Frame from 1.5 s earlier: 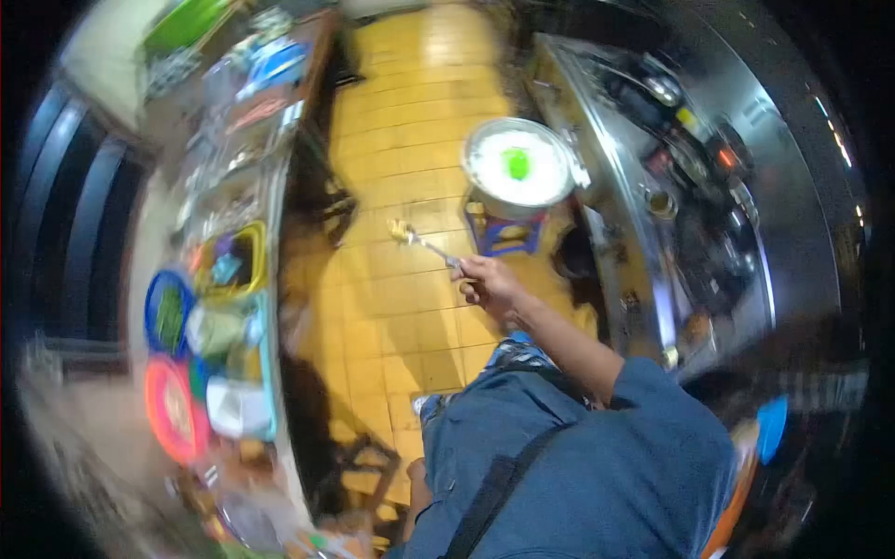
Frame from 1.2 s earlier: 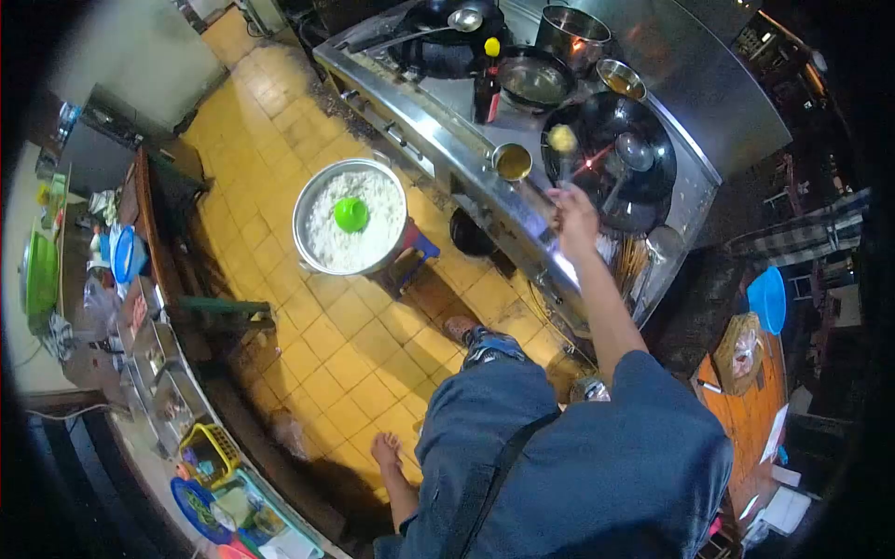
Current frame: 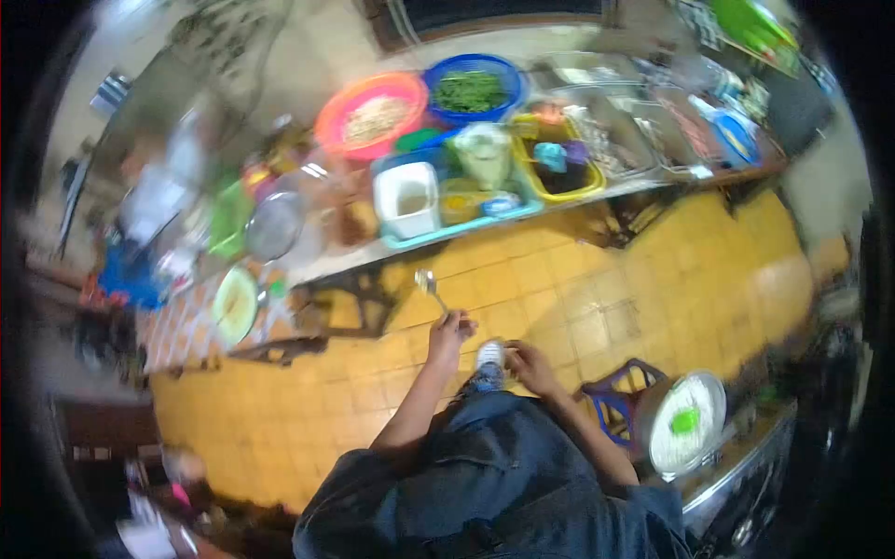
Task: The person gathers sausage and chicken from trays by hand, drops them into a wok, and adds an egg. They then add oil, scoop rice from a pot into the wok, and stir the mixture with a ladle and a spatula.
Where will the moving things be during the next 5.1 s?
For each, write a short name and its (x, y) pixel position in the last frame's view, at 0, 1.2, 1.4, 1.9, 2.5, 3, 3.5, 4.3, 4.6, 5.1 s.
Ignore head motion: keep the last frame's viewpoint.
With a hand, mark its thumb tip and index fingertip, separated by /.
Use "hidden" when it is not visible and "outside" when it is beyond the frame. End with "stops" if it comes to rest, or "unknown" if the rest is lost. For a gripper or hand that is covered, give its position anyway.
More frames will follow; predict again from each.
handful of pink sausage pieces: hidden hidden (691, 140) (703, 143) (694, 417) outside outside stops
left hand: (458, 312)/(466, 316) (438, 309)/(446, 313) (488, 301)/(484, 310) (499, 273)/(495, 281) (543, 284)/(539, 286) (577, 322)/(573, 323) (611, 422)/(609, 412) (611, 441)/(605, 440) (575, 401)/(570, 401) (573, 304)/(570, 305)
right hand: (508, 355)/(506, 348) (680, 137)/(684, 126) (687, 127)/(688, 123) (703, 130)/(702, 129) (723, 404)/(721, 403) outside outside outside outside (733, 388)/(735, 384)

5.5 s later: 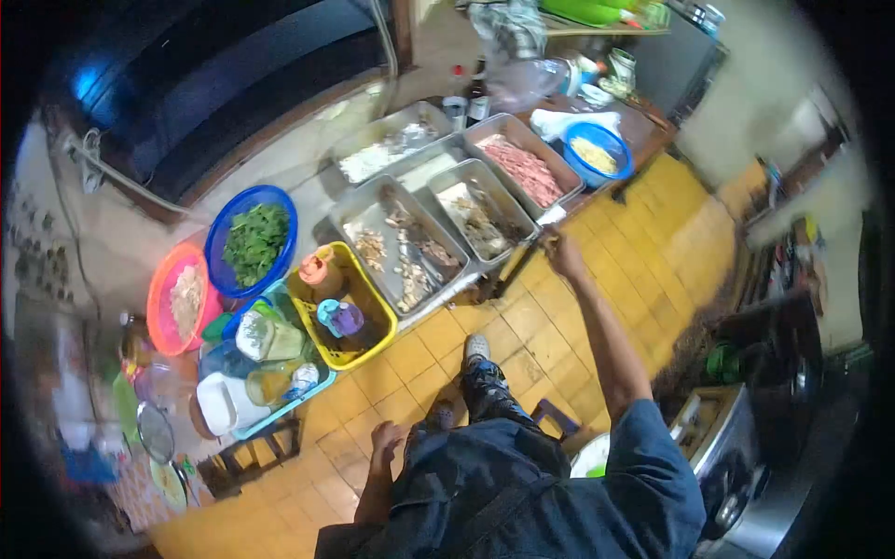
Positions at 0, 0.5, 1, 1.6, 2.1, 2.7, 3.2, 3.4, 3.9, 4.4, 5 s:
handful of pink sausage pieces: hidden (533, 175) (567, 169) (652, 472) outside hidden hidden hidden hidden hidden hidden
left hand: (385, 422)/(393, 422) (427, 442)/(427, 438) (401, 401)/(399, 400) (439, 440)/(439, 441) (492, 448)/(488, 449) (538, 519)/(536, 517) (557, 525)/(553, 522) (554, 528)/(551, 524) (522, 555)/(520, 551) (500, 552)/(500, 548) (493, 547)/(492, 542)
right hand: (545, 240)/(547, 228) (526, 184)/(528, 182) (563, 162)/(564, 161) (659, 475)/(660, 465) outside outside unknown

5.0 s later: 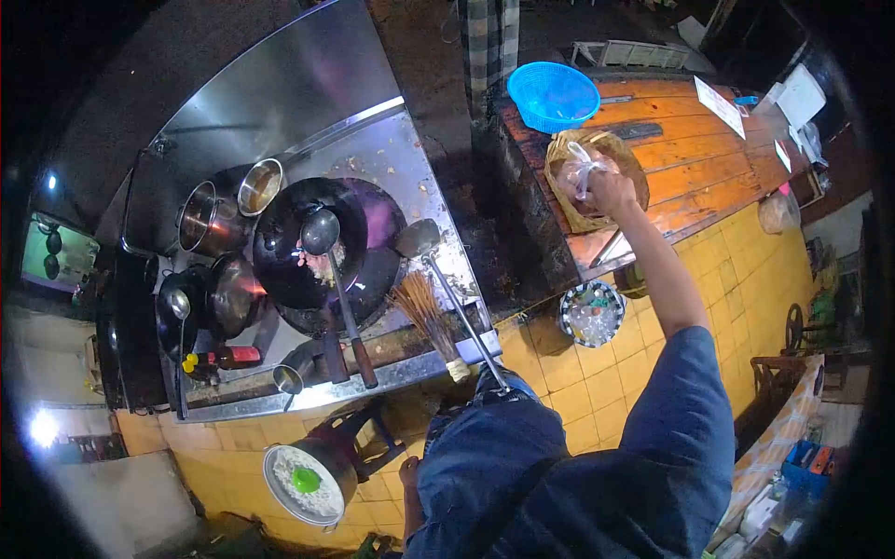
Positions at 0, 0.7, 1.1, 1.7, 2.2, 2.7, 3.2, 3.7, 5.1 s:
egg: hidden (606, 179) (437, 319) (373, 310) (275, 267) (280, 263) (272, 238) (564, 350) hidden
left hand: (415, 456)/(417, 456) (422, 460)/(422, 461) (417, 455)/(418, 454) (401, 486)/(404, 484) (397, 485)/(403, 482) (422, 499)/(426, 496) (414, 502)/(418, 499) (395, 469)/(399, 467) (404, 444)/(405, 441)
right hand: (594, 190)/(594, 179) (603, 176)/(605, 175) (431, 314)/(427, 309) (369, 312)/(371, 303) (276, 268)/(279, 254) (280, 267)/(283, 256) (263, 238)/(273, 225) (568, 338)/(569, 335) (592, 173)/(595, 170)

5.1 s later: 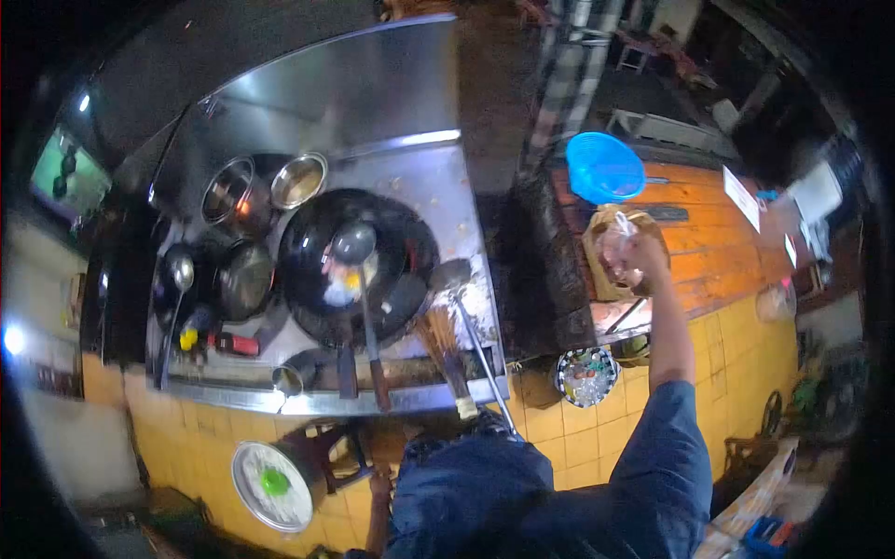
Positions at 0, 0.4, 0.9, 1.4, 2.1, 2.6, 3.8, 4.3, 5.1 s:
egg: (633, 249) (473, 355) (427, 367) (418, 354) (321, 267) (332, 265) (566, 400) hidden hidden
left hand: (387, 468)/(388, 465) (385, 477)/(385, 475) (361, 507)/(362, 504) (364, 496)/(367, 496) (355, 492)/(360, 492) (371, 493)/(375, 494) (207, 391)/(210, 363) (188, 471)/(191, 431) (249, 415)/(244, 399)
right hand: (627, 248)/(630, 246) (475, 352)/(470, 344) (414, 386)/(415, 374) (407, 357)/(412, 351) (312, 269)/(323, 258) (324, 265)/(333, 255) (581, 387)/(574, 387) (404, 375)/(419, 357) (413, 373)/(417, 348)

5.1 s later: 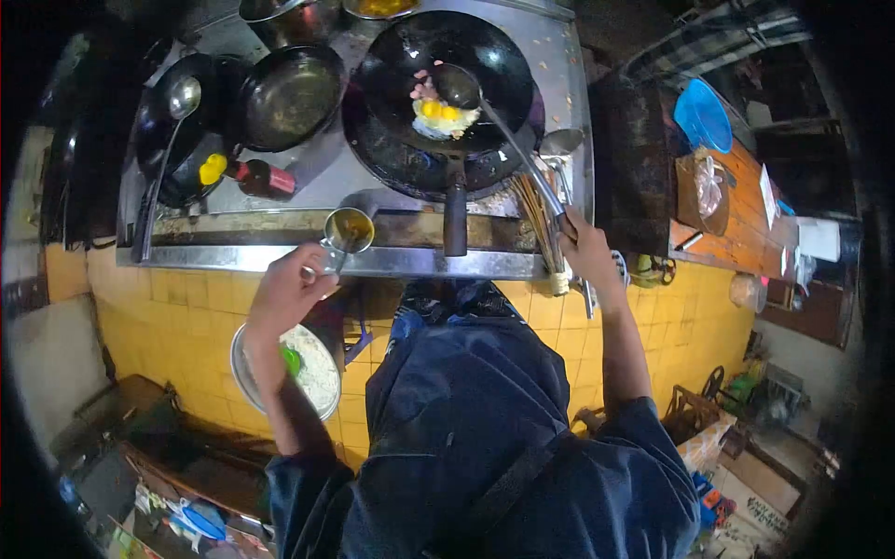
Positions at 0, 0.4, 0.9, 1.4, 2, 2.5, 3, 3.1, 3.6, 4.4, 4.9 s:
long metal ladle with wooden handle: (508, 137) (497, 121) (520, 109) (517, 141) (515, 96) (416, 23) (467, 45) (482, 73) (511, 145) (488, 104) (508, 113)
small steel oil cup: (348, 232) (350, 232) (364, 189) (405, 10) (373, 90) (353, 218) (343, 232) stops
left hand: (333, 284)/(320, 257) (351, 262)/(324, 221) (354, 207)/(343, 177) (404, 49)/(435, 16) (356, 112)/(359, 100) (341, 235)/(341, 228) (331, 248)/(323, 232) (330, 248)/(320, 237) (322, 276)/(300, 266) (381, 286)/(375, 273) (431, 261)/(426, 240)
right hand: (563, 237)/(566, 211) (557, 227)/(560, 197) (570, 206)/(574, 176) (570, 241)/(579, 208) (566, 204)/(570, 176) (435, 51)/(444, 51) (527, 141)/(524, 112) (546, 172)/(545, 142) (629, 226)/(608, 194) (603, 175)/(581, 152) (625, 157)/(605, 140)

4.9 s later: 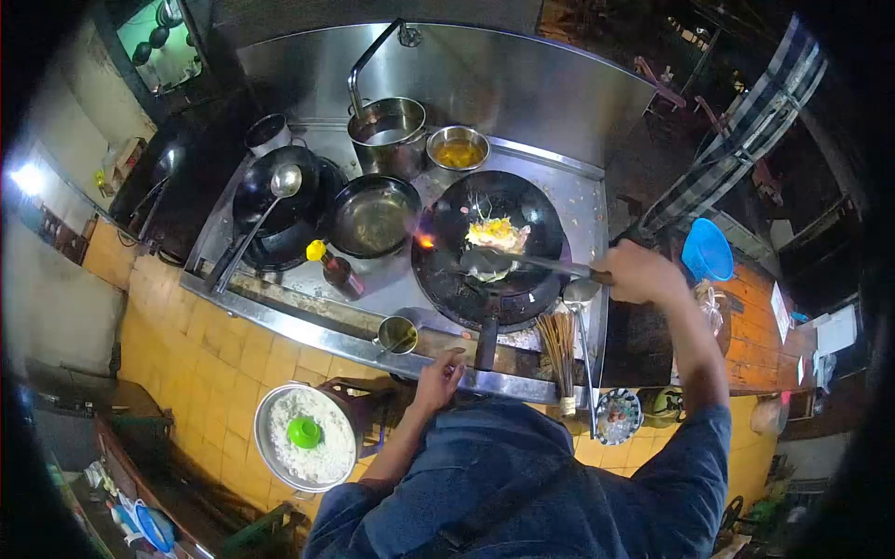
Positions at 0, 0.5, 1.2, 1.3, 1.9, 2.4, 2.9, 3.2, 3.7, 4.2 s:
long metal ladle with wooden handle: (533, 261) (529, 254) (534, 264) (530, 249) (539, 255) (541, 277) (558, 251) (538, 265) (531, 266) (544, 272)
left hand: (462, 367)/(461, 350) (466, 367)/(465, 354) (461, 369)/(461, 357) (461, 369)/(462, 358) (462, 372)/(463, 360) (462, 375)/(462, 364) (454, 378)/(454, 365) (445, 383)/(444, 372) stops
right hand: (605, 288)/(593, 278) (600, 278)/(596, 274) (599, 293)/(597, 292) (589, 291)/(586, 288) (588, 313)/(586, 301) (591, 322)/(591, 310) (593, 326)/(594, 299) (602, 334)/(599, 309) (578, 332)/(579, 317) (583, 341)/(588, 315)

